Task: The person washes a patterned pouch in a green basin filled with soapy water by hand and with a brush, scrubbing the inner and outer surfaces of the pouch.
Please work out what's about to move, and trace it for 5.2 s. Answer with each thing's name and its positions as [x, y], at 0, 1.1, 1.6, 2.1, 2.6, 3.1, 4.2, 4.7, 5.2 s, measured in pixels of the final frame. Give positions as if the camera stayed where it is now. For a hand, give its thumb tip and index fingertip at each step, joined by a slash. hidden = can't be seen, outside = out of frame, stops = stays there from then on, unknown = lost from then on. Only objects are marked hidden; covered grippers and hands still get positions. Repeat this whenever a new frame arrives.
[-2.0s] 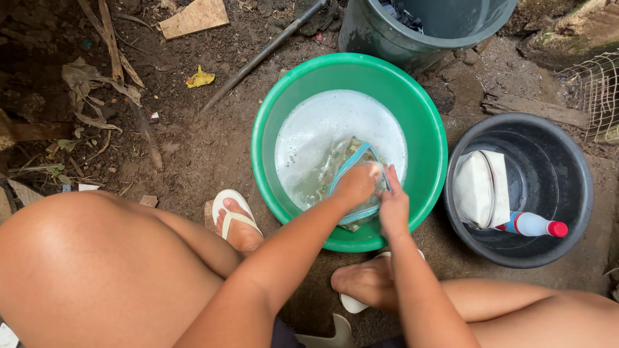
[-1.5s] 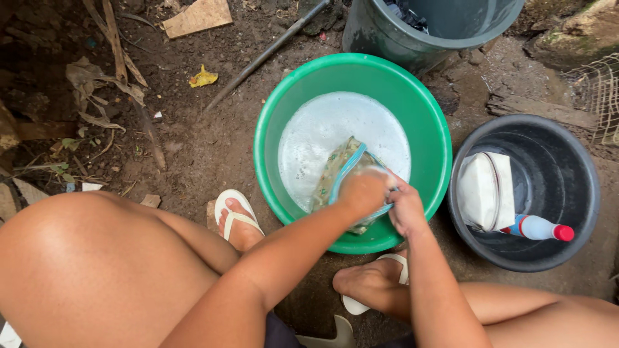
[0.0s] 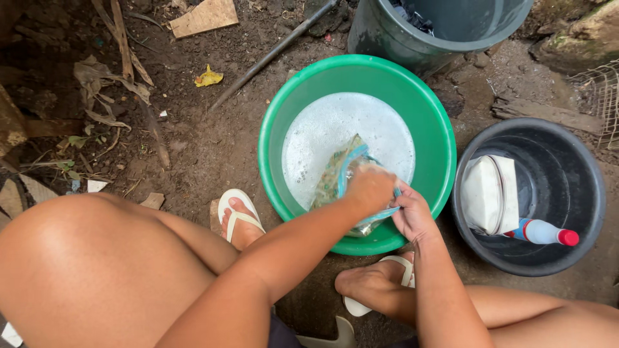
clear patterned pouch with blue zipper: [350, 184] [339, 175] [351, 190] [347, 191] [346, 189] [340, 179] [340, 176] stops
small beige scrub brush: [379, 172] [333, 165] [381, 160] [372, 155] [352, 158] [355, 154] [366, 172] [367, 171] [363, 162]
left hand: [389, 195]/[387, 185] [343, 171]/[338, 173] [384, 165]/[379, 164] [376, 163]/[373, 161] [370, 190]/[365, 180] [370, 180]/[366, 178] [368, 198]/[365, 191] [367, 197]/[364, 190] [362, 185]/[360, 182]
right hand: [391, 203]/[382, 174] [355, 200]/[375, 169] [390, 187]/[381, 169] [388, 192]/[378, 169] [390, 186]/[385, 175] [385, 192]/[378, 176] [379, 200]/[374, 182] [373, 200]/[366, 188] [373, 200]/[365, 187]

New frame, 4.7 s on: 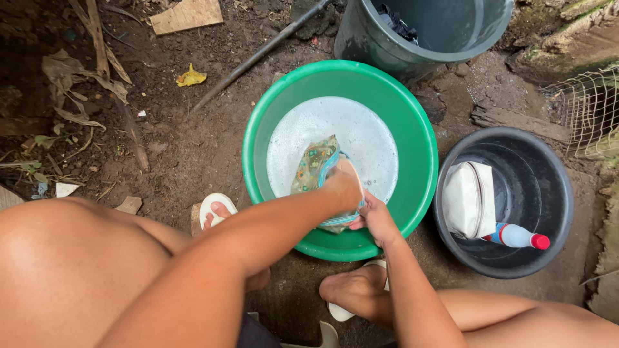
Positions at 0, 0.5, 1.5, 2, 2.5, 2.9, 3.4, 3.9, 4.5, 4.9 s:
clear patterned pouch with blue zipper: [324, 180] [322, 176] [366, 151] [368, 158] [368, 154] [358, 159] [371, 157] [383, 154] [386, 161] [381, 162]
small beige scrub brush: [350, 174] [346, 165] [329, 157] [311, 177] [375, 202] [362, 182] [373, 197] [380, 194] [367, 198] [362, 199]
left hand: [351, 200]/[347, 194] [345, 188]/[343, 185] [326, 129]/[319, 146] [317, 198]/[313, 183] [375, 194]/[369, 197] [368, 194]/[354, 166] [364, 213]/[379, 199] [377, 209]/[386, 192] [363, 212]/[380, 191] [358, 211]/[374, 191]
right hand: [357, 203]/[349, 192] [357, 203]/[349, 191] [392, 175]/[385, 164] [387, 185]/[384, 171] [386, 185]/[379, 173] [381, 189]/[374, 174] [394, 185]/[383, 171] [405, 185]/[393, 170] [408, 182]/[389, 166] [403, 185]/[387, 172]

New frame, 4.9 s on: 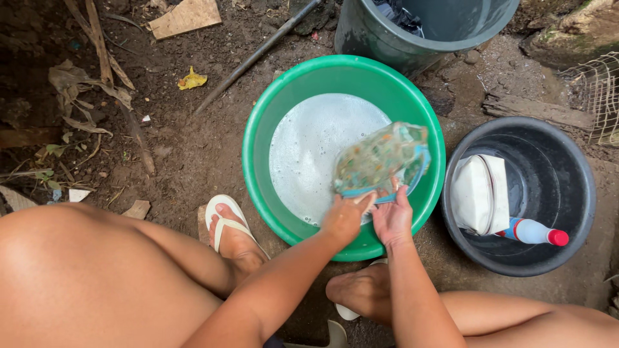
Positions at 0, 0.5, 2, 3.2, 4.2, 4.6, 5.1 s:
clear patterned pouch with blue zipper: [383, 162] [360, 161] [373, 160] [336, 176] [334, 204] [336, 199] [335, 198]
small beige scrub brush: [364, 201] [363, 196] [378, 194] hidden [363, 209] [354, 205] hidden
left hand: [361, 213]/[377, 193] [361, 211]/[367, 193] [373, 209]/[374, 199] [351, 191]/[352, 185] [363, 210]/[364, 202] [349, 208]/[347, 197] [377, 206]/[376, 205]
right hand: [406, 186]/[390, 173] [386, 184]/[376, 171] [397, 185]/[387, 175] [377, 184]/[375, 175] [377, 189]/[359, 192] [380, 186]/[362, 185] [374, 189]/[358, 187]

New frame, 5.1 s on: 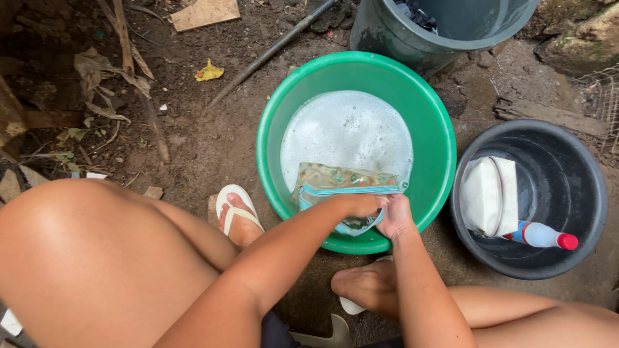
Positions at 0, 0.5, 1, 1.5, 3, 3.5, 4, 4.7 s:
clear patterned pouch with blue zipper: [346, 191] [340, 196] [328, 181] [323, 182] [328, 196] [327, 180] [340, 190] [336, 187]
left hand: [387, 200]/[386, 200] [381, 210]/[375, 213] [356, 196]/[352, 195] [358, 198]/[354, 199] [367, 203]/[365, 200] [351, 171]/[348, 173] [373, 200]/[370, 196] [371, 206]/[374, 192]
right hand: [385, 184]/[369, 181] [381, 184]/[368, 188] [378, 183]/[357, 181] [369, 186]/[376, 161] [375, 189]/[359, 176] [348, 204]/[361, 189] [387, 208]/[378, 187] [380, 209]/[367, 183]

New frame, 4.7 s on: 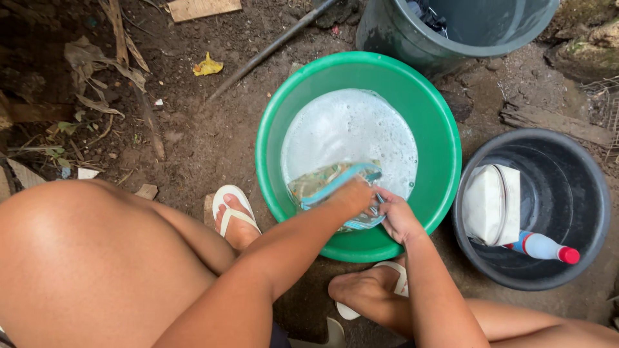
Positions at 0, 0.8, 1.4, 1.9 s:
left hand: [371, 211]/[374, 198] [370, 212]/[380, 213] [380, 211]/[387, 210] [357, 171]/[357, 173]
right hand: [380, 216]/[367, 189] [380, 217]/[362, 189] [377, 222]/[365, 197] [379, 196]/[374, 186]

